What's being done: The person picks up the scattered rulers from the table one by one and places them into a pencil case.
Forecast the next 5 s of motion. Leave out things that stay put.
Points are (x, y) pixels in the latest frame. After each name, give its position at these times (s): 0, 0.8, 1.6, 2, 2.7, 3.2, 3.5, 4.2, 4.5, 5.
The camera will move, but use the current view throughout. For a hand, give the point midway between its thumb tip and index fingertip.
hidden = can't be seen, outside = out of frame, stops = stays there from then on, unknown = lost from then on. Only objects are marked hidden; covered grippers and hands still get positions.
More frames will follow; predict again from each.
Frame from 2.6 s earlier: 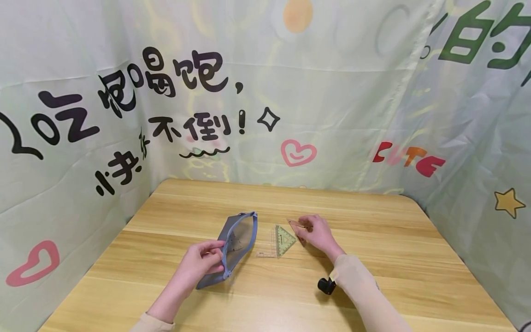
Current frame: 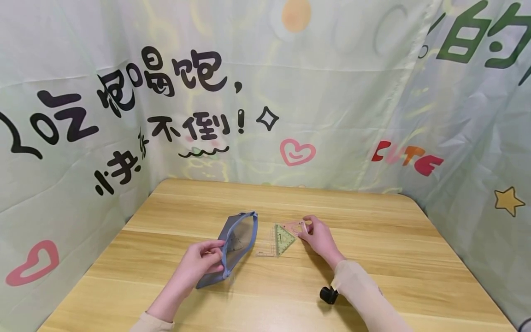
pink transparent triangle ruler: (297, 229) (296, 228) (296, 227) (295, 227) (295, 225) (294, 224) (293, 222) (292, 220) stops
right hand: (306, 227) (306, 227) (308, 226) (307, 225) (306, 224) (306, 222) (305, 220) (302, 218) (300, 217) (297, 217)

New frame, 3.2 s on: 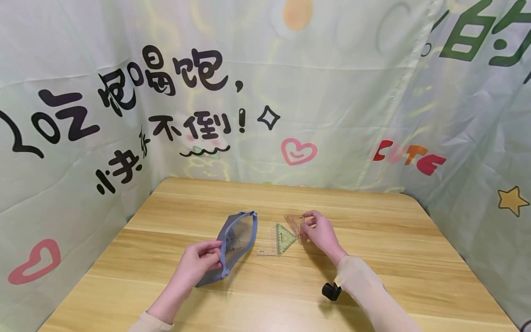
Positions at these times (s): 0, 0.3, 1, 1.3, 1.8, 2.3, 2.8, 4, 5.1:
pink transparent triangle ruler: (295, 223) (294, 222) (293, 219) (291, 218) (289, 218) (286, 218) (281, 217) (272, 219) (263, 226)
right hand: (307, 222) (306, 220) (303, 217) (302, 216) (299, 216) (294, 216) (291, 215) (281, 216) (271, 223)

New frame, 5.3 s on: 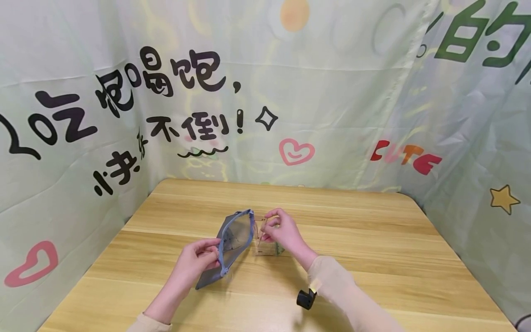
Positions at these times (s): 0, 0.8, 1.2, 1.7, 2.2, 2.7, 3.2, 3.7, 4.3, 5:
pink transparent triangle ruler: (259, 227) (250, 226) (245, 226) (242, 227) (238, 229) (232, 239) stops
right hand: (268, 224) (260, 221) (254, 223) (251, 222) (248, 225) (247, 225) (256, 221) (262, 218) (272, 219) (280, 220)

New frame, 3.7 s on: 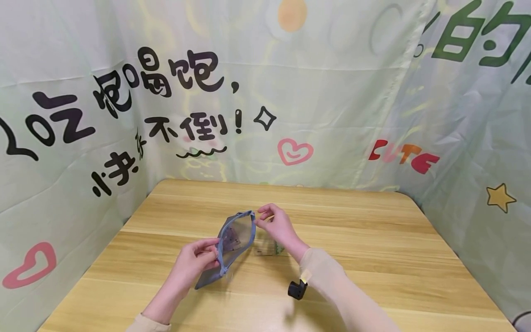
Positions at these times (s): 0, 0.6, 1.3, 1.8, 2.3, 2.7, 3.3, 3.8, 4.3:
right hand: (261, 218) (271, 218) (279, 220) (282, 220) (284, 223) (285, 226) (286, 232) (285, 235) (285, 238)

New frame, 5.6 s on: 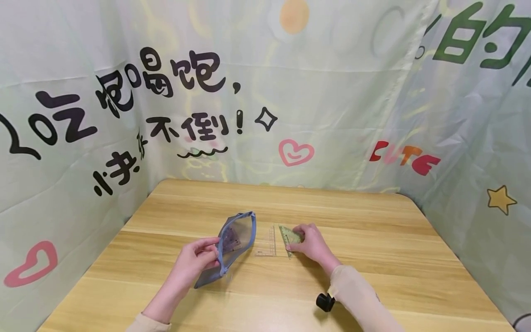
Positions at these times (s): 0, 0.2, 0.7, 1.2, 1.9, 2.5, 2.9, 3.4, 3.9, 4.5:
green transparent triangle ruler: (289, 238) (289, 237) (288, 237) (286, 236) (285, 233) (282, 230) (278, 229) (275, 227) (269, 229) (264, 229)
right hand: (294, 240) (294, 240) (293, 239) (295, 235) (296, 232) (293, 228) (290, 227) (285, 226) (280, 227) (274, 228)

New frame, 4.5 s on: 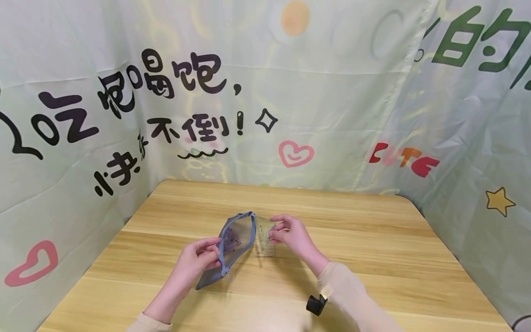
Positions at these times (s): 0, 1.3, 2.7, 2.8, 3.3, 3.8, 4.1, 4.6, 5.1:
green transparent triangle ruler: (264, 230) (245, 231) (236, 234) (236, 234) (231, 240) stops
right hand: (273, 228) (257, 227) (247, 230) (246, 231) (248, 232) (251, 233) (253, 233) (256, 232) (259, 233)

